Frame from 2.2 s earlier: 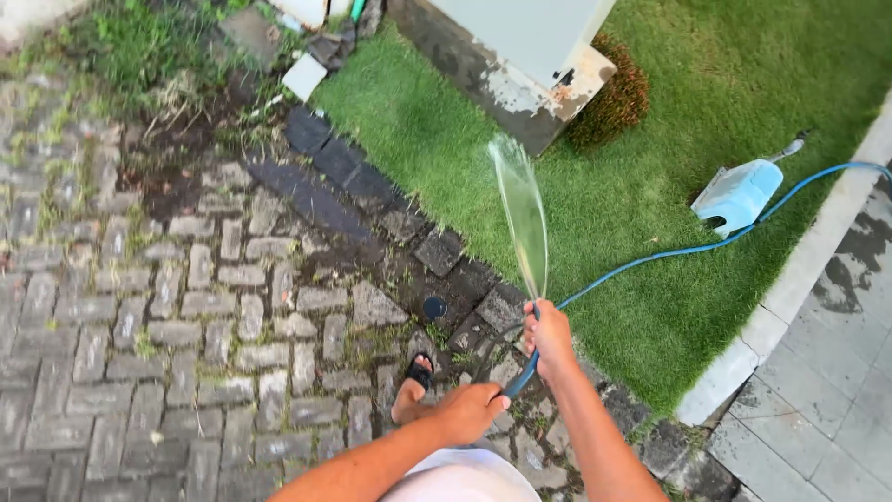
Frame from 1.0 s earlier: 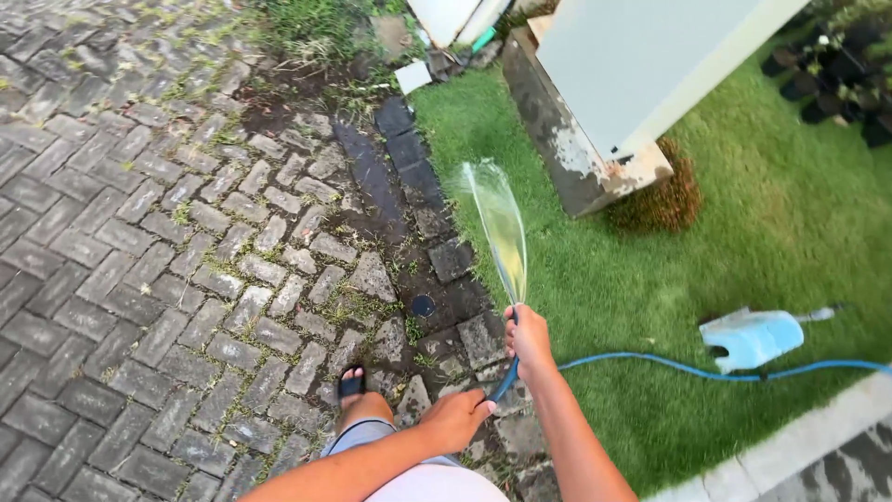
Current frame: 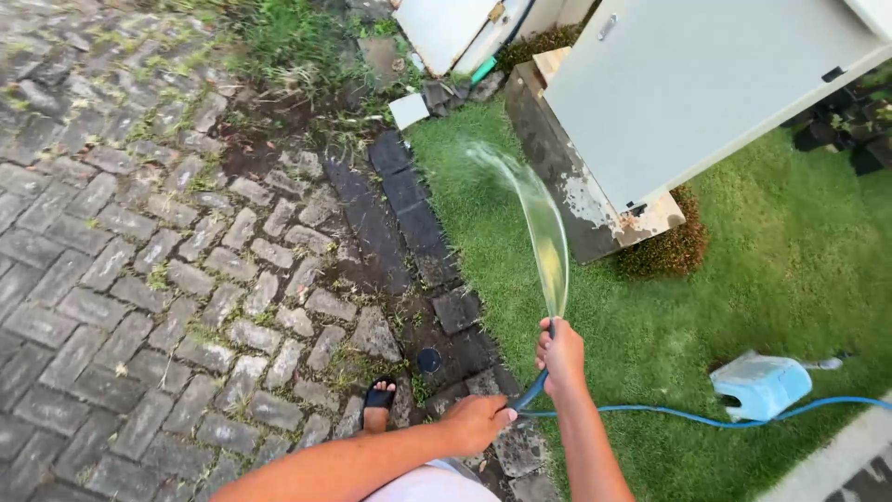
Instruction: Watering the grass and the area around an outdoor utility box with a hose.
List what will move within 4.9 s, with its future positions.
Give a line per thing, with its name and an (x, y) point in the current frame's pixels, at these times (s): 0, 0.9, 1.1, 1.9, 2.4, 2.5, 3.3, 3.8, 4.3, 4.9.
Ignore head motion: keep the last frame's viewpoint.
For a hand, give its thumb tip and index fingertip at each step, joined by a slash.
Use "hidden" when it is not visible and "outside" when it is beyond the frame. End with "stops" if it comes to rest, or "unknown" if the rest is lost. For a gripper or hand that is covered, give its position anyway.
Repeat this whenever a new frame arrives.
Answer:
blue garden hose: (534, 389) (528, 339) (528, 324) (528, 319) (516, 326) (516, 327) (519, 331) (518, 337) (517, 349) (522, 358)
left hand: (514, 415)/(499, 421) (512, 358)/(500, 369) (515, 343)/(503, 353) (514, 341)/(504, 353) (502, 348)/(492, 362) (501, 349)/(493, 361) (503, 352)/(495, 365) (505, 360)/(496, 372) (501, 370)/(492, 379) (504, 380)/(491, 390)
right hand: (557, 320)/(544, 327) (549, 268)/(538, 274) (551, 252)/(539, 258) (546, 249)/(535, 256) (529, 256)/(515, 263) (528, 255)/(516, 263) (537, 262)/(526, 269) (531, 266)/(520, 273) (532, 279)/(520, 287) (544, 292)/(533, 297)

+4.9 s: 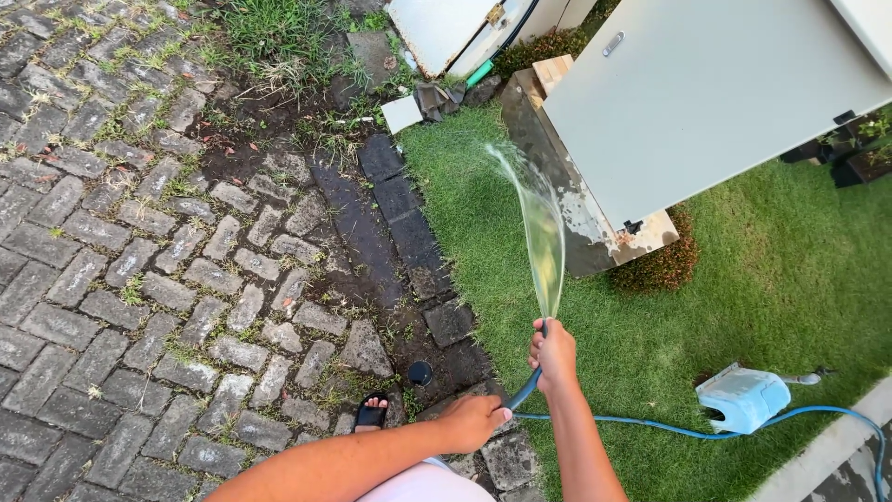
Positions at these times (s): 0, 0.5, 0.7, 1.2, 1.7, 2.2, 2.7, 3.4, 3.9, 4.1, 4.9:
blue garden hose: (527, 389) (525, 396) (524, 396) (519, 396) (518, 397) (512, 397) (513, 397) (511, 399) (508, 401) stops
left hand: (508, 413)/(494, 422) (510, 422)/(496, 431) (508, 423)/(496, 432) (501, 420)/(488, 427) (497, 420)/(486, 427) (492, 422)/(481, 428) (490, 421)/(479, 429) (490, 421)/(478, 429) (491, 426)/(478, 433) stops
right hand: (549, 320)/(537, 325) (537, 324)/(526, 331) (531, 325)/(521, 333) (542, 326)/(530, 332) (543, 330)/(531, 336) (527, 330)/(517, 337) (539, 334)/(527, 339) (540, 335)/(527, 338) (523, 332)/(511, 338) (516, 330)/(506, 337) (512, 335)/(502, 342)

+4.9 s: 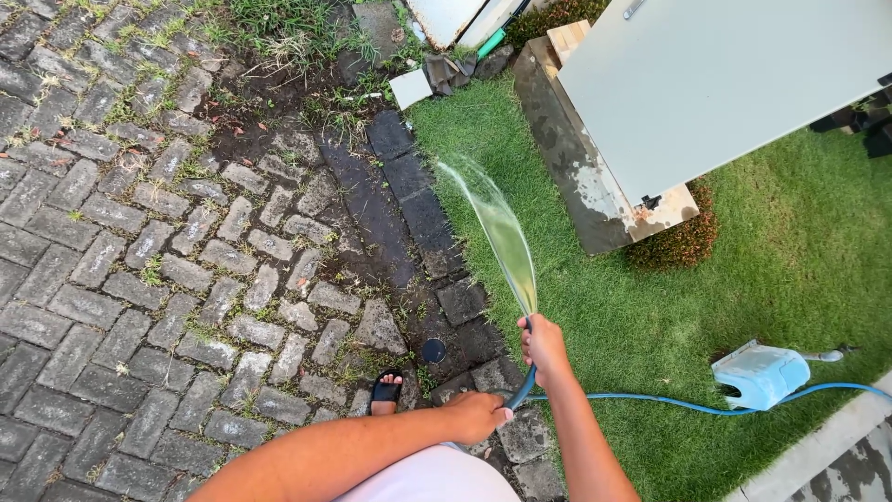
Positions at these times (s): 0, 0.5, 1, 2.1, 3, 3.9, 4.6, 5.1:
blue garden hose: (524, 388) (521, 395) (519, 403) (523, 417) (566, 425) (577, 451) (560, 473) (561, 494)
left hand: (511, 413)/(498, 418) (506, 420)/(492, 426) (502, 427)/(489, 432) (504, 439)/(489, 444) (551, 447)/(534, 455) (562, 475)/(542, 475) (550, 497)/(529, 499) outside
right hand: (531, 318)/(521, 325) (530, 327)/(520, 334) (531, 335)/(520, 341) (538, 351)/(526, 357) (588, 358)/(577, 361) (597, 384)/(584, 387) (584, 408)/(572, 409) (594, 429)/(580, 429)

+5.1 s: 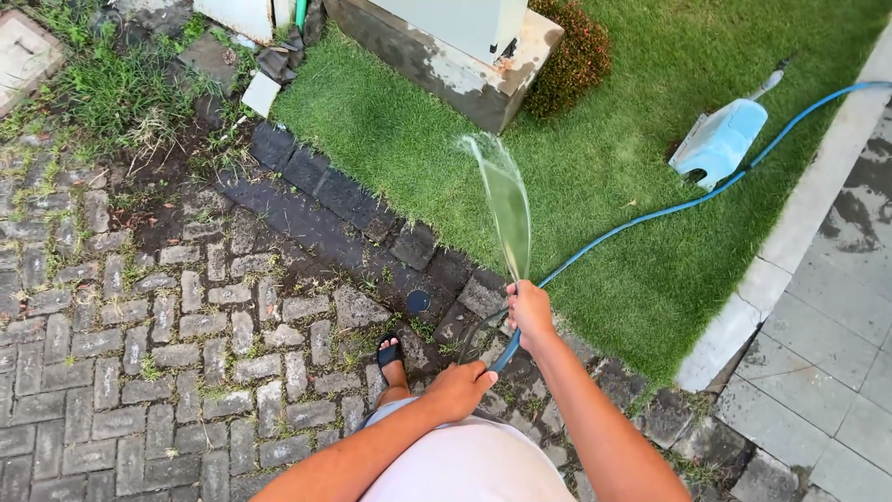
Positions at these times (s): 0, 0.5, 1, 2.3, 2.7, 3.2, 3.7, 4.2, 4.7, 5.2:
blue garden hose: (507, 353) (494, 370) (487, 398) (473, 399) (477, 392) (489, 379) (535, 396) (570, 409) (600, 405) (595, 402)
left hand: (494, 375)/(481, 385) (481, 396)/(467, 406) (466, 417)/(455, 423) (450, 416)/(441, 421) (453, 411)/(444, 414) (467, 402)/(456, 406) (515, 420)/(500, 423) (550, 429)/(534, 429) (579, 422)/(560, 422) (577, 422)/(559, 422)
right hand: (521, 284)/(509, 290) (498, 305)/(489, 314) (502, 328)/(493, 339) (500, 329)/(488, 336) (503, 324)/(492, 328) (522, 308)/(511, 313) (574, 326)/(555, 331) (611, 342)/(594, 342) (652, 339)/(635, 338) (646, 336)/(630, 335)

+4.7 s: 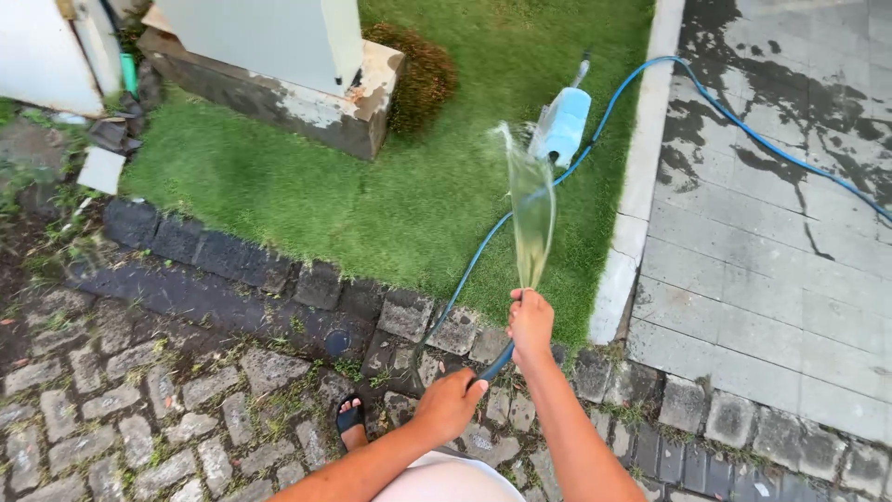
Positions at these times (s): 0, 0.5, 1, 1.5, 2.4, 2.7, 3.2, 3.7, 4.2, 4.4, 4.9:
blue garden hose: (499, 363) (496, 362) (498, 359) (504, 361) (495, 361) (499, 367) (504, 378) (507, 397) (492, 416) (481, 416) (467, 408)
left hand: (483, 384)/(470, 391) (481, 383)/(468, 391) (484, 378)/(472, 385) (488, 382)/(478, 388) (481, 384)/(470, 391) (485, 389)/(472, 394) (489, 398)/(477, 402) (489, 416)/(475, 420) (468, 436)/(459, 436) (459, 440)/(449, 443) (448, 434)/(441, 440)
right hand: (527, 291)/(514, 295) (523, 291)/(511, 295) (526, 285)/(512, 290) (526, 287)/(512, 293) (509, 291)/(497, 297) (520, 298)/(508, 304) (529, 312)/(516, 317) (537, 329)/(525, 333) (513, 345)/(501, 352) (493, 344)/(482, 352) (462, 335)/(455, 348)

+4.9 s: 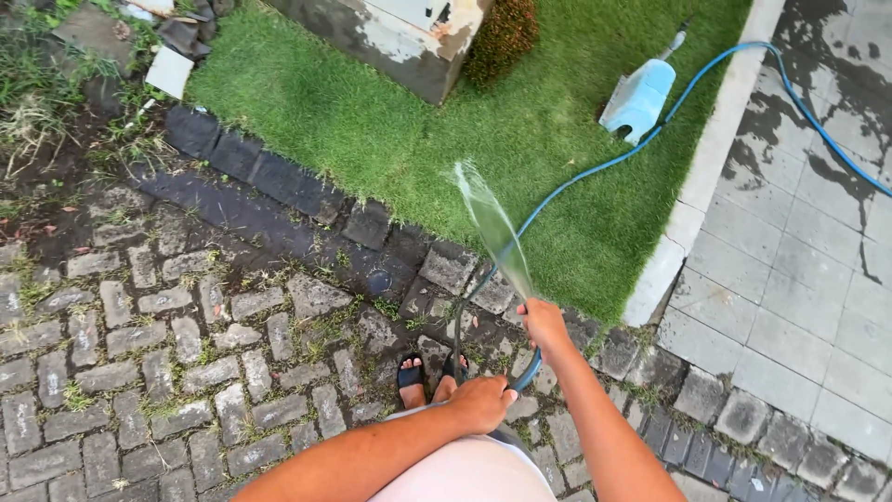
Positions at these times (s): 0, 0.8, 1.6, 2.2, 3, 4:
blue garden hose: (530, 371) (522, 377) (528, 383) (569, 389) (620, 413) (640, 417)
left hand: (513, 393)/(502, 397) (498, 396)/(486, 399) (505, 396)/(497, 390) (550, 406)/(544, 392) (605, 425)/(588, 421) (629, 429)/(607, 427)
right hand: (530, 301)/(520, 312) (538, 315)/(525, 323) (566, 327)/(551, 328) (598, 328)/(585, 330) (649, 356)/(633, 356) (677, 365)/(659, 364)

